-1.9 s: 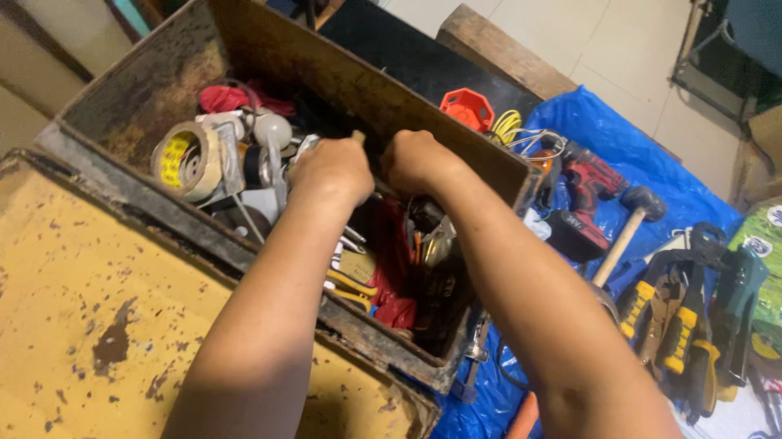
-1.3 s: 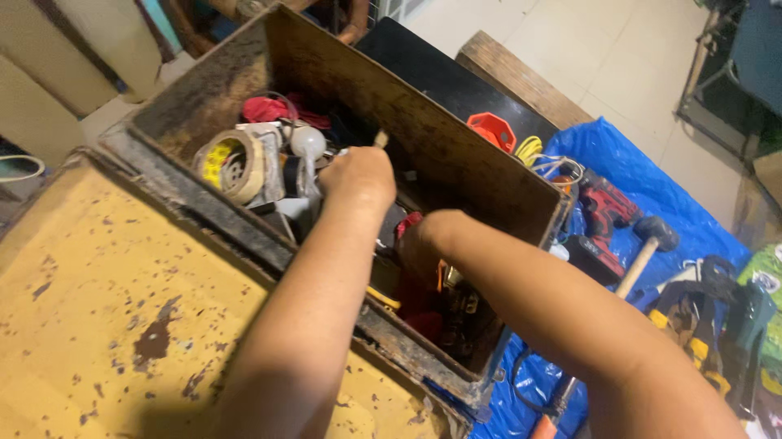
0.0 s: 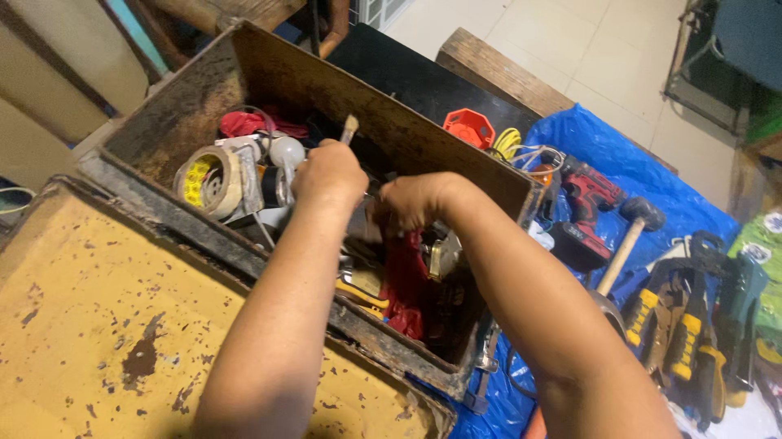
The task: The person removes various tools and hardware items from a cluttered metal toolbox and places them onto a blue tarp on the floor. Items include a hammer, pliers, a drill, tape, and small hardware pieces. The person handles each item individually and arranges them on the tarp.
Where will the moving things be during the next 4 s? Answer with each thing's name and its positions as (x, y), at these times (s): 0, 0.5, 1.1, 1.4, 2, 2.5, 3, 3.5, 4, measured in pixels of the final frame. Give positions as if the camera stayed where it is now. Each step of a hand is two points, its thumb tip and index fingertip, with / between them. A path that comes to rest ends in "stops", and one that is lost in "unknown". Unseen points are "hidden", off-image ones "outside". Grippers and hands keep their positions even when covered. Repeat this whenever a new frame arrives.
small paintbrush: (348, 134) (353, 118) (505, 172) (683, 292) (724, 422) (760, 433) outside outside outside
pliers with thin orange-red handles: (393, 229) (408, 179) (545, 190) (654, 304) (702, 413) (768, 430) (719, 409) (721, 421) (723, 433)
left hand: (346, 171)/(327, 157) (358, 135)/(368, 150) (494, 205)/(480, 184) (609, 315)/(599, 271) (683, 427)/(680, 411) (718, 438)/(716, 413) outside/(739, 424) outside/(750, 423) outside
right hand: (397, 235)/(380, 231) (416, 183)/(410, 179) (521, 201)/(532, 193) (630, 311)/(636, 299) (687, 420)/(697, 420) (726, 430)/(742, 428) (705, 420)/(718, 412) (745, 433)/(738, 426) outside

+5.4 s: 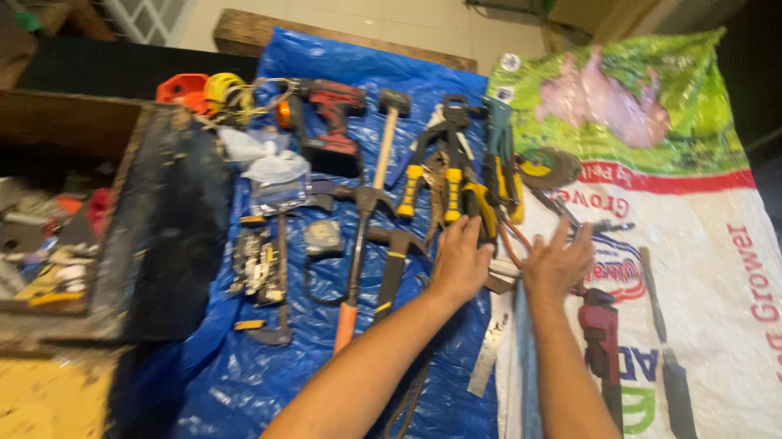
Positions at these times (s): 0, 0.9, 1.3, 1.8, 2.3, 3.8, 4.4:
white circuit breaker: hidden hidden hidden hidden hidden (50, 158) (194, 26)
left hand: (489, 247)/(476, 216) (227, 172)/(193, 120) (66, 128)/(24, 84) (15, 166)/outside (55, 182)/(56, 168) (62, 174)/(72, 145) (194, 31)/(193, 14)
right hand: (537, 239)/(566, 218) (239, 185)/(228, 135) (75, 151)/(31, 96) (25, 167)/outside (89, 210)/(103, 182) (72, 177)/(29, 125) (194, 24)/outside

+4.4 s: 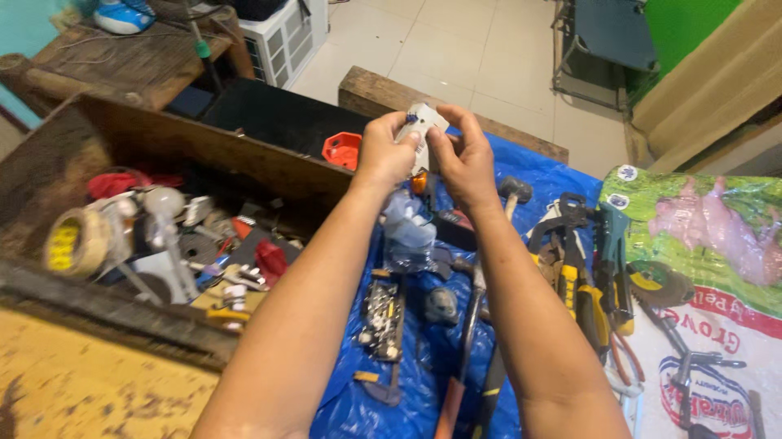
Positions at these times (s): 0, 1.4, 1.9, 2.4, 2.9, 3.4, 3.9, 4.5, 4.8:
white circuit breaker: (422, 129) (405, 176) stops
folded black and tan sandpaper sheet: (247, 268) (247, 268) (247, 268) (247, 268) (247, 268) (247, 268) (247, 268) (263, 278) (277, 233)
crumpled red plastic bag: (270, 260) (270, 260) (270, 260) (270, 260) (270, 260) (270, 260) (270, 260) (270, 260) (286, 291)
left hand: (417, 131)/(417, 116) (408, 174)/(386, 162) (435, 184)/(424, 153) (377, 194)/(363, 154) (275, 231)/(266, 191) (249, 242)/(259, 233) (259, 259)/(263, 249) (268, 252)/(263, 245) (270, 239)/(265, 230)
right hand: (432, 133)/(439, 111) (405, 183)/(419, 151) (406, 192)/(418, 156) (390, 202)/(395, 149) (290, 241)/(282, 200) (287, 263)/(293, 234) (288, 269)/(294, 239) (281, 263)/(296, 236) (291, 258)/(292, 221)

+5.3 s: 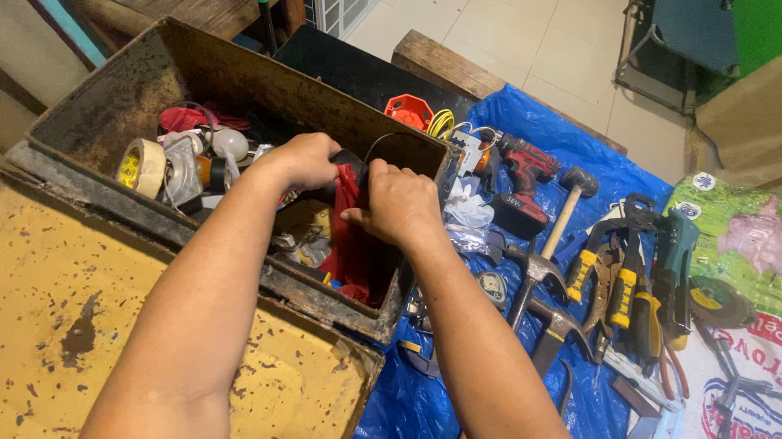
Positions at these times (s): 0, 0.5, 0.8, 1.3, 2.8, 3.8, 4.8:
folded black and tan sandpaper sheet: (330, 189) (333, 182) (343, 190) (335, 137) (524, 229) (669, 328) (743, 262)
left hand: (337, 177)/(339, 174) (342, 157)/(348, 148) (354, 173)/(354, 163) (282, 142)/(283, 119) (498, 223)/(506, 191) (642, 372)/(622, 330) (661, 351)/(664, 317)
right hand: (346, 216)/(381, 179) (342, 193)/(396, 125) (352, 191)/(382, 157) (360, 168)/(419, 112) (541, 305)/(553, 277) (677, 385)/(689, 374) (734, 302)/(740, 301)

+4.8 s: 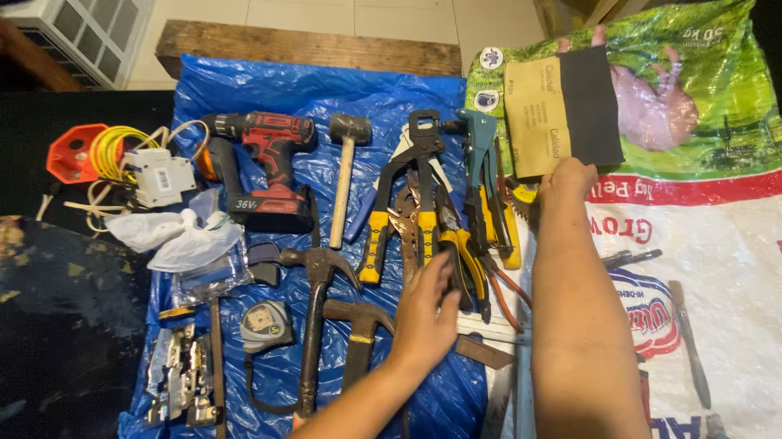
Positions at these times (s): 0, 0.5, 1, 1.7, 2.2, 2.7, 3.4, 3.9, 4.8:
folded black and tan sandpaper sheet: (562, 112) (546, 107) stops
left hand: (453, 295)/(442, 252) (483, 209)/(494, 166) (405, 243)/(403, 204) outside outside outside outside outside outside
right hand: (567, 161)/(576, 156) (528, 168)/(583, 137) (408, 235)/(428, 192) outside outside outside outside outside outside

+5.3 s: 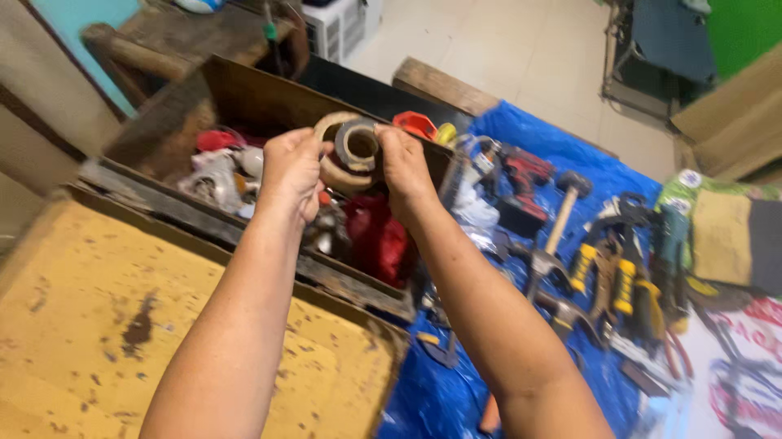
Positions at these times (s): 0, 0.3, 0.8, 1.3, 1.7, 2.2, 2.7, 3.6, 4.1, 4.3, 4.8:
beige masking tape roll: (342, 152) (450, 180) (529, 197) (475, 197) (470, 199) (478, 196) stops
small black tape roll: (358, 144) (444, 173) (529, 195) (473, 197) (470, 199) (477, 196) stops
left hand: (320, 138)/(330, 142) (415, 166)/(426, 159) (465, 182)/(459, 156) (471, 177)/(463, 160) (461, 173)/(455, 160) (467, 184)/(458, 164) (348, 154)/(335, 134) (232, 136)/(227, 124) (238, 134)/(231, 126) stops
right hand: (380, 130)/(365, 137) (457, 163)/(444, 150) (530, 196)/(525, 191) (469, 195)/(474, 189) (462, 210)/(475, 197) (476, 203)/(492, 182) (412, 145)/(423, 105) (268, 191)/(250, 159) (235, 199)/(243, 148) (252, 204)/(250, 164) (237, 185)/(255, 151)

